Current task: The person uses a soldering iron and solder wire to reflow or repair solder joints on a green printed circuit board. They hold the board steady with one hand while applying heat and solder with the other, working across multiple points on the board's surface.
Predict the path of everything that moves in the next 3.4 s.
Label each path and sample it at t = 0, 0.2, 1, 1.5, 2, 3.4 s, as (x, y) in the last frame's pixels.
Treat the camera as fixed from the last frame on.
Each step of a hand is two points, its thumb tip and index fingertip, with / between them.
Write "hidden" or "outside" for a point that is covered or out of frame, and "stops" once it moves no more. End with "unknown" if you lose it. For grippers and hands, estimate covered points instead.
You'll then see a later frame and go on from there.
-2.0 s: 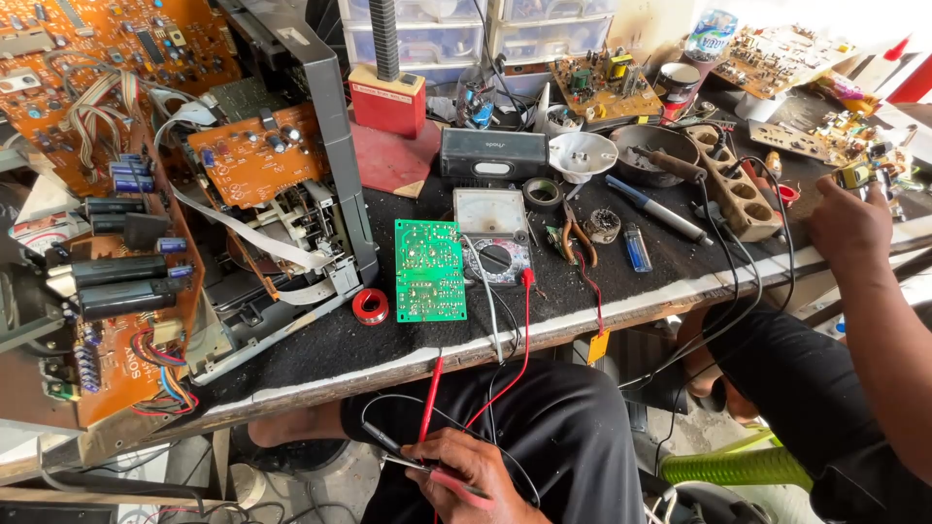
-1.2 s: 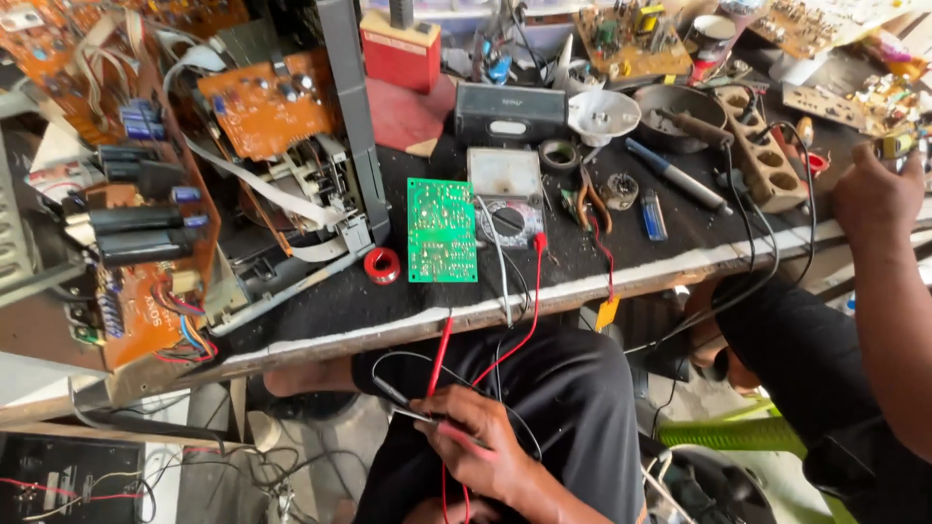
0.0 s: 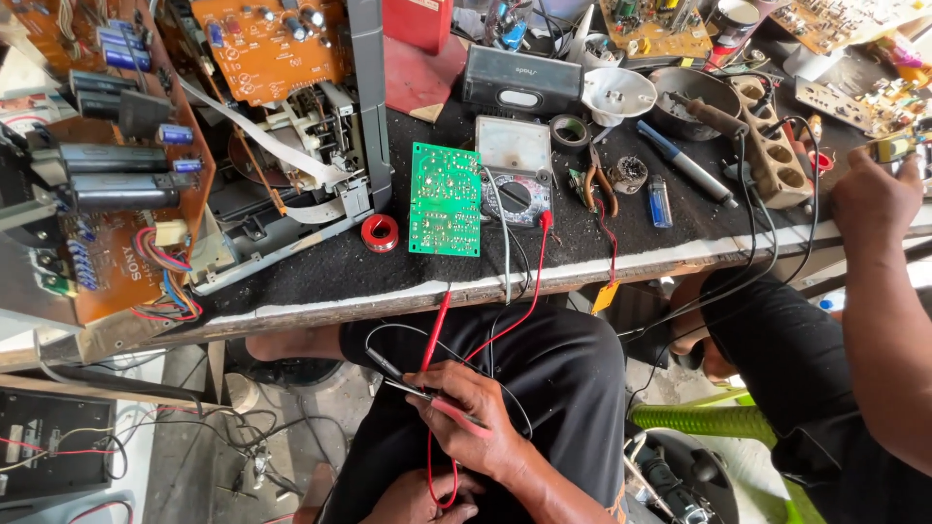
red-handled scissors: (441, 405) (443, 405) (458, 401) (520, 456) (479, 500) (457, 481)
red multimeter probe: (435, 330) (434, 330) (442, 331) (502, 360) (470, 392) (430, 458)
black multimeter probe: (384, 364) (383, 365) (397, 362) (450, 396) (385, 410) hidden
left hand: (473, 514)/(484, 494) (473, 509)/(482, 493) outside (408, 457)/(411, 422) (389, 419)/(415, 403) (434, 464)/(443, 449)
right hand: (408, 399)/(407, 381) (407, 398)/(406, 382) (420, 399)/(421, 384) (462, 441)/(464, 423) (445, 478)/(443, 459) (442, 471)/(434, 434)

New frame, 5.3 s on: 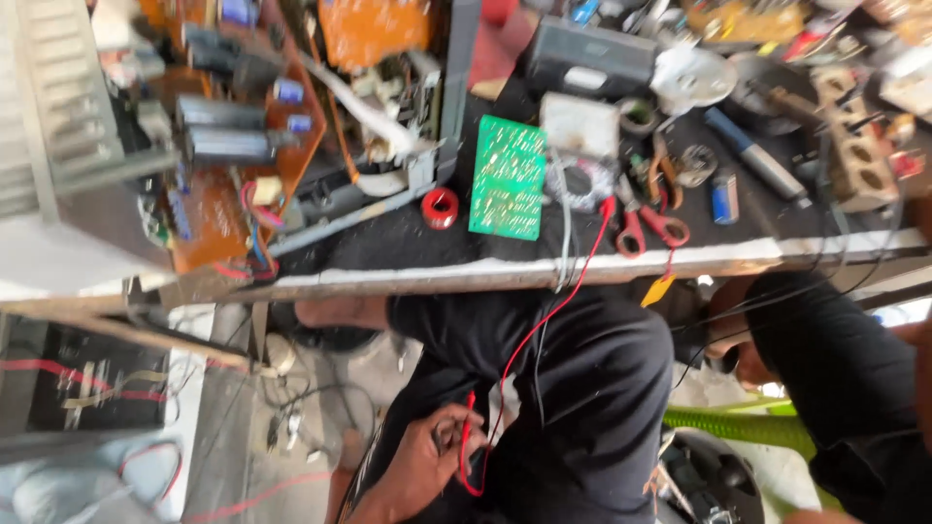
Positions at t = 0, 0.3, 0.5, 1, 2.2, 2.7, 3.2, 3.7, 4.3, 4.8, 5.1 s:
green printed circuit board: (507, 178) (507, 178) (507, 178) (507, 178) (507, 178) (507, 178) (507, 178) (510, 174) (502, 197) (511, 189) (523, 190)
red multimeter probe: (467, 434) (490, 434) (487, 416) (470, 417) (472, 428) (424, 411) hidden hidden (413, 404) stops
short grey cable: (565, 218) (565, 218) (565, 218) (565, 218) (565, 218) (565, 203) (558, 179) (569, 175) (556, 255) (550, 271) (544, 277)
left hand: (481, 437)/(482, 427) (495, 434)/(499, 433) (494, 434)/(495, 424) (476, 420)/(485, 406) (485, 432)/(491, 420) (425, 445)/(448, 386) (486, 285)/(482, 256) (500, 259)/(476, 222) (475, 232)/(452, 197) (477, 223)/(458, 172) (484, 204)/(484, 155)

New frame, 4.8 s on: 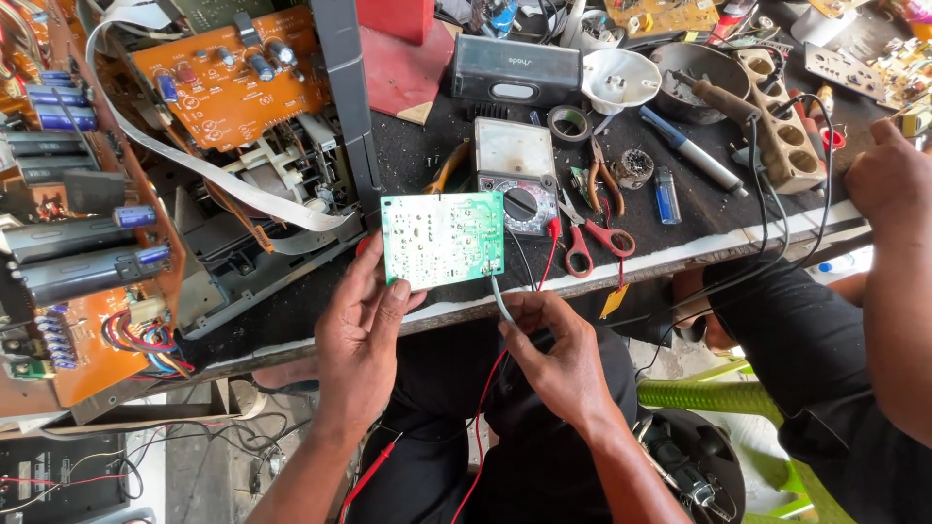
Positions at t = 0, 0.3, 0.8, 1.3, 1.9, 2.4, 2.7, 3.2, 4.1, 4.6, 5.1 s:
green printed circuit board: (443, 237) (455, 237) (469, 237) (453, 231) stops
wooden-handled soldering iron: (721, 99) (721, 99) (721, 99) (721, 99) (721, 99) (721, 99) (721, 99) (724, 99) (729, 186) (708, 181) (607, 346)
short grey cable: (501, 304) (496, 311) (476, 312) (439, 303) (436, 302) (439, 329) (446, 331) (440, 330) (438, 333) (435, 331) (445, 329)
left hand: (405, 292)/(380, 234) (407, 276)/(401, 218) (424, 236)/(422, 202) (415, 261)/(396, 219) (446, 302)/(429, 274) (436, 293)/(443, 285) (438, 287)/(445, 286) (431, 281)/(443, 274) (435, 286)/(442, 276) stops
right hand: (506, 325)/(504, 306) (493, 335)/(495, 294) (477, 337)/(480, 313) (445, 324)/(446, 306) (440, 326)/(443, 305) (560, 300)/(557, 295) (721, 151)/(721, 145) (728, 99)/(722, 100) (722, 180)/(740, 182) (689, 170)/(699, 171) (594, 353)/(628, 334)

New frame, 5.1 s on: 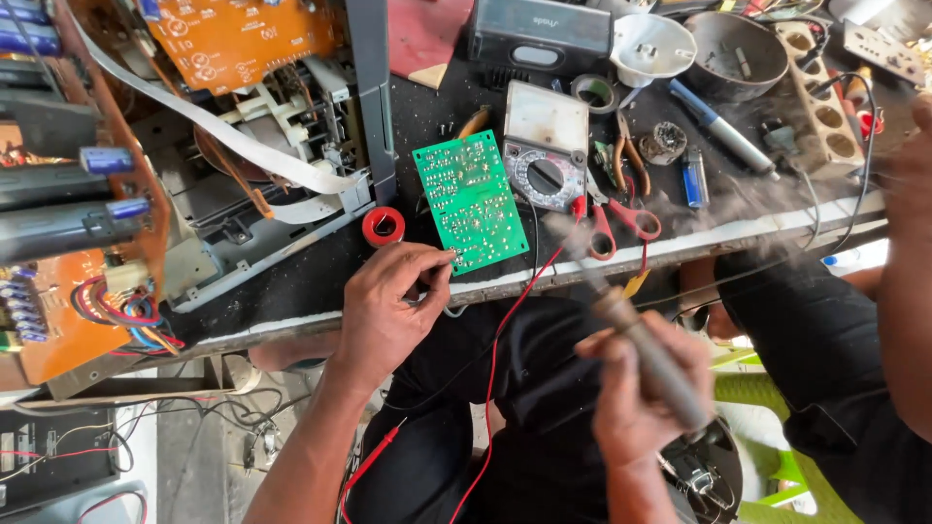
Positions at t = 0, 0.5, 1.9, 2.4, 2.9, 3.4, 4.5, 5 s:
wooden-handled soldering iron: (635, 335) (539, 356) (529, 349) (530, 350) (530, 349) (530, 350) (536, 323) (540, 323)
right hand: (622, 342)/(657, 324) (536, 367)/(555, 351) (530, 359)/(543, 337) (528, 359)/(543, 336) (530, 357)/(544, 336) (528, 357)/(543, 335) (542, 329)/(551, 310) (544, 326)/(552, 307)

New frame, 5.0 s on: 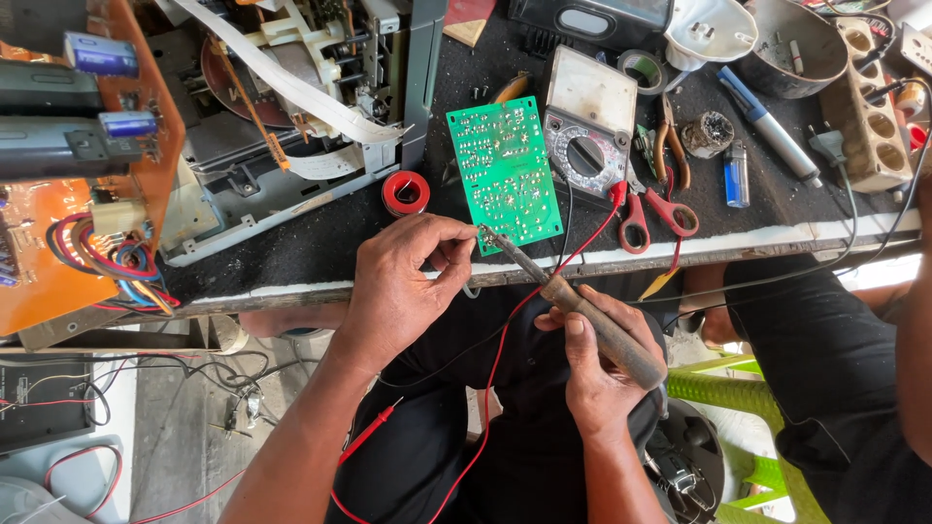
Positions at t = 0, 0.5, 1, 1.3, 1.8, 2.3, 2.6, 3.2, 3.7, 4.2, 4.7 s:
wooden-handled soldering iron: (580, 310) (578, 310) (578, 309) (587, 311) (577, 307) (576, 329) (571, 326) (570, 326) (574, 325) (577, 325) (581, 328)
right hand: (572, 313)/(580, 293) (574, 318)/(580, 296) (572, 313)/(580, 294) (581, 316)/(589, 297) (574, 313)/(582, 295) (570, 341)/(586, 318) (568, 338)/(584, 314) (565, 337)/(583, 315) (568, 336)/(587, 314) (572, 337)/(589, 315) (575, 341)/(596, 315)

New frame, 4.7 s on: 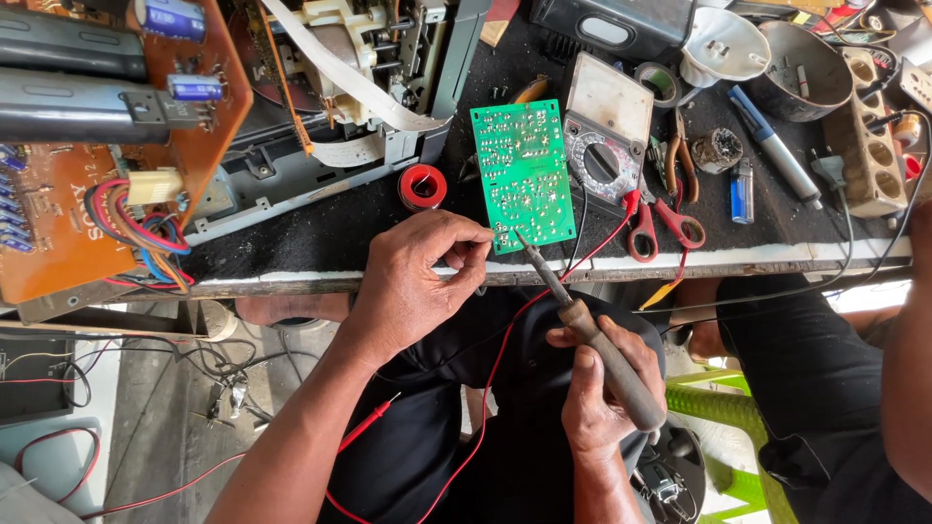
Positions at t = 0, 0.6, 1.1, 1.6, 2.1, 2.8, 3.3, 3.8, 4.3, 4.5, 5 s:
wooden-handled soldering iron: (590, 335) (583, 320) (590, 324) (583, 322) (583, 324) (583, 323) (752, 335) (643, 341) (613, 347) (604, 343) (593, 339)
right hand: (584, 347)/(605, 322) (578, 329)/(591, 308) (586, 334)/(603, 313) (577, 331)/(592, 310) (577, 334)/(591, 312) (581, 336)/(599, 314) (737, 364)/(780, 348) (651, 355)/(655, 328) (604, 352)/(619, 335) (598, 354)/(612, 334) (587, 349)/(602, 329)

